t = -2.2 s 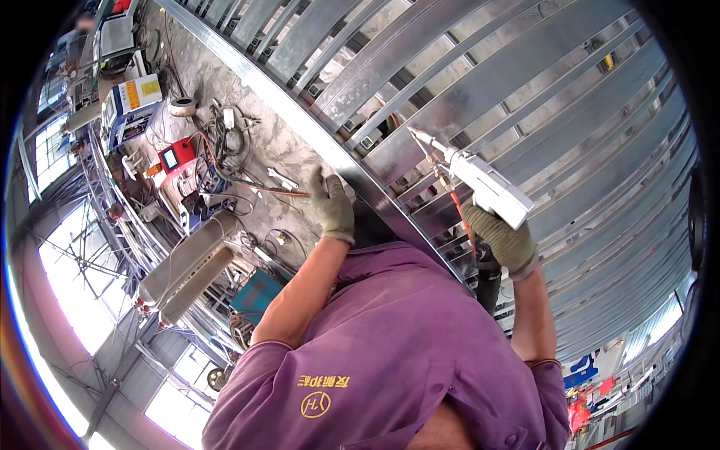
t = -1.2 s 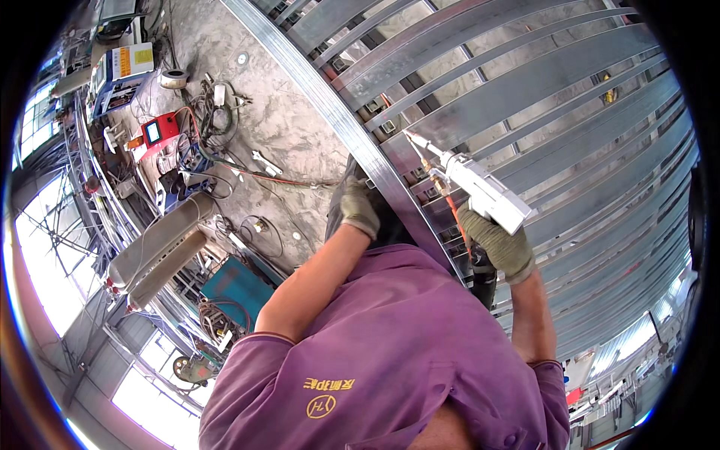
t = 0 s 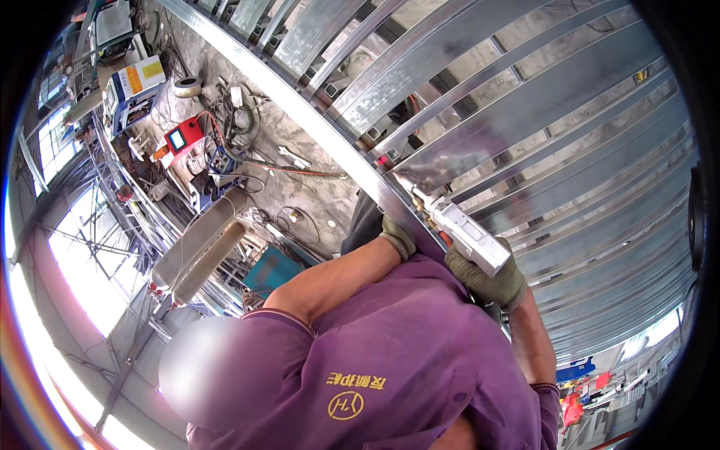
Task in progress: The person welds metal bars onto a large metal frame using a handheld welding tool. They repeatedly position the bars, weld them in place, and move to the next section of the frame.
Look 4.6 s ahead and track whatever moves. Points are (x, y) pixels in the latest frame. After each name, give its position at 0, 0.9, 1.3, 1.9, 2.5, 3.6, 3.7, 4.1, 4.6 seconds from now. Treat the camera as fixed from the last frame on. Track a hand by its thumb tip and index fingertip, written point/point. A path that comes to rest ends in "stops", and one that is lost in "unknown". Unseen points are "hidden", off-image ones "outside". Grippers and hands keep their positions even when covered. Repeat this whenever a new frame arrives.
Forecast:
white handheld welding gun: (465, 233) (466, 227) (466, 226) (467, 226) (471, 227) (476, 229) stops
left hand: (392, 190)/(417, 186) (395, 186)/(424, 178) (402, 186)/(421, 184) (392, 185)/(427, 180) (396, 182)/(423, 182) (399, 183)/(428, 178) (399, 183)/(426, 177) (404, 182)/(430, 179) (404, 183)/(423, 183)
right hand: (450, 265)/(451, 241) (452, 258)/(451, 233) (452, 258)/(452, 232) (454, 256)/(453, 231) (459, 255)/(457, 231) (463, 258)/(463, 232) stops

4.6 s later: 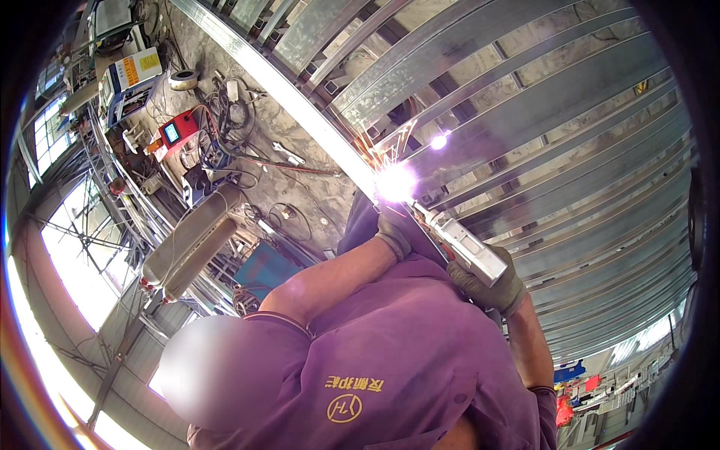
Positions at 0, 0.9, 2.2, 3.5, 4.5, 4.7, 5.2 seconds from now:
left hand: (395, 193)/(414, 194) (394, 192)/(410, 191) (401, 194)/(418, 182) (390, 185)/(405, 172) (396, 183)/(415, 183) stops
right hand: (452, 273)/(454, 249) (454, 270)/(456, 253) (457, 273)/(459, 252) (460, 277)/(462, 259) (456, 264)/(459, 253) (446, 264)/(451, 247) (440, 266)/(443, 244)

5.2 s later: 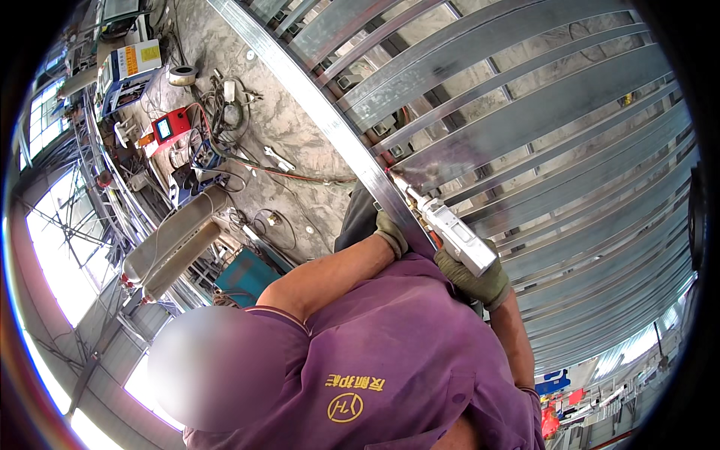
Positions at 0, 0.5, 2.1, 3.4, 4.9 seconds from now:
white handheld welding gun: (454, 234) (451, 235) (438, 303) (466, 269) (448, 254)
left hand: (392, 191)/(413, 189) (391, 190)/(410, 189) (456, 191)/(457, 181) (337, 32)/(324, 4) (330, 27)/outside
right hand: (438, 261)/(440, 240) (436, 261)/(440, 238) (418, 315)/(438, 296) (448, 263)/(464, 266) (434, 249)/(455, 257)

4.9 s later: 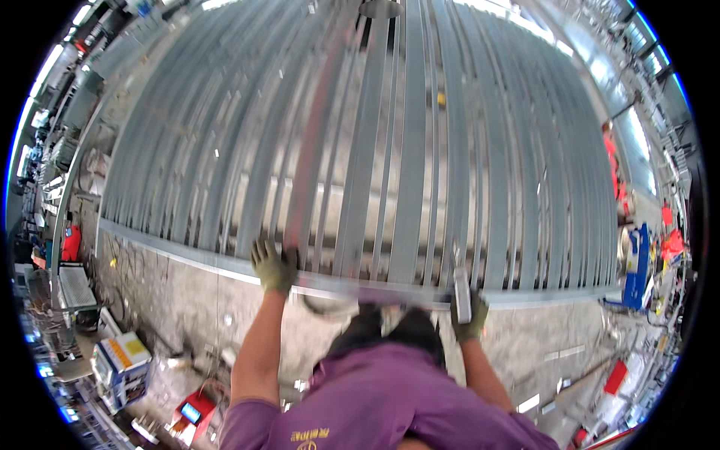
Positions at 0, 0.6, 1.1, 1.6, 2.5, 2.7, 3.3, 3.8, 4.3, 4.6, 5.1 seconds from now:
white handheld welding gun: (461, 292) (446, 285) (450, 277) (484, 270) (232, 282) (189, 269) (154, 211) (137, 205) (135, 221) (141, 213) (138, 199)
wide flat steel slat: hidden hidden hidden hidden hidden hidden hidden (115, 150) (125, 149) (125, 153) (122, 129)
left hand: (291, 248)/(266, 237) (330, 390)/(324, 391) (348, 413)/(345, 414) (341, 439)/(342, 439) (275, 392)/(277, 390) (235, 358)/(237, 356) (214, 379)/(214, 379) (116, 240)/(113, 233) (129, 216)/(128, 203) (128, 216)/(127, 203) (135, 216)/(128, 207)
right hand: (453, 301)/(466, 289) (442, 294)/(451, 285) (443, 290)/(452, 282) (466, 280)/(471, 270) (229, 304)/(230, 285) (187, 290)/(190, 274) (150, 230)/(157, 223) (137, 218)/(141, 215) (131, 231)/(137, 235) (136, 224)/(142, 227) (133, 211)/(137, 209)

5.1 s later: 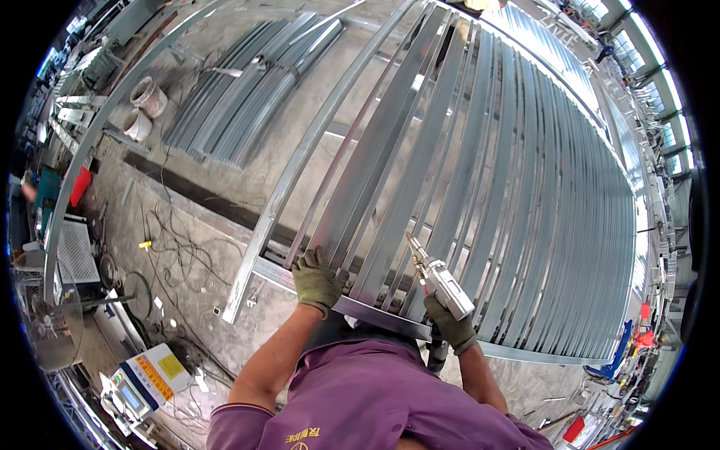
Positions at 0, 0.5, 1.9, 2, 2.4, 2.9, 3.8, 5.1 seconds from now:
white handheld welding gun: (446, 288) (458, 295) (438, 272) (432, 266) (443, 270) (438, 269) (430, 263) (378, 235)
wide flat steel slat: (385, 121) (388, 119) (382, 131) (360, 140) (366, 153) (366, 152) (376, 139) (376, 139)
left hand: (343, 272)/(316, 248) (345, 268)/(307, 240) (325, 248)/(314, 247) (322, 240)/(315, 241) (326, 223)/(324, 221) (327, 218)/(319, 227) (313, 221)/(304, 224) (279, 295)/(285, 281)
right hand: (427, 301)/(428, 296) (438, 307)/(440, 299) (418, 285)/(420, 275) (420, 285)/(421, 281) (423, 282)/(426, 284) (420, 281)/(422, 285) (413, 285)/(415, 273) (374, 262)/(373, 259)

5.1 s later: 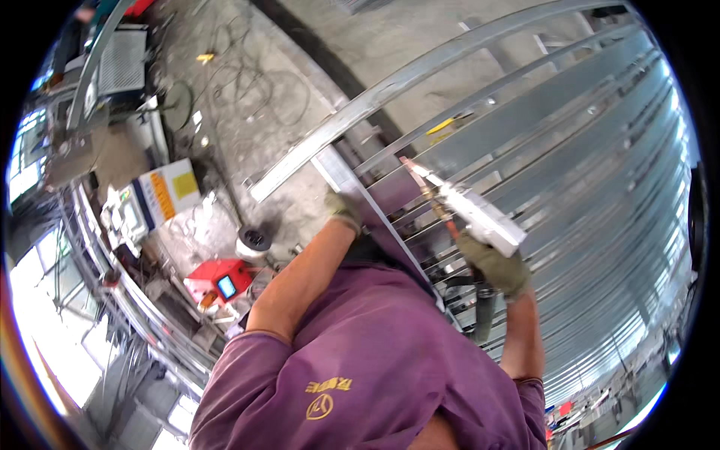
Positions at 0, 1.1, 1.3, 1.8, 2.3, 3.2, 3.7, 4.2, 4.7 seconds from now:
white handheld welding gun: (481, 218) (460, 212) (459, 211) (469, 208) (507, 244) (466, 221) (443, 221) (427, 222) (423, 224)
left hand: (327, 179)/(342, 166) (354, 178)/(349, 165) (353, 175)/(347, 163) (310, 184)/(312, 177) (327, 173)/(343, 160) (325, 179)/(346, 167) (322, 180)/(340, 169) stops
right hand: (458, 245)/(458, 236) (439, 233)/(442, 208) (437, 233)/(441, 206) (447, 228)/(452, 204) (481, 266)/(483, 265) (449, 244)/(447, 228) (431, 245)/(429, 227) (417, 244)/(416, 225) (413, 247)/(412, 230)

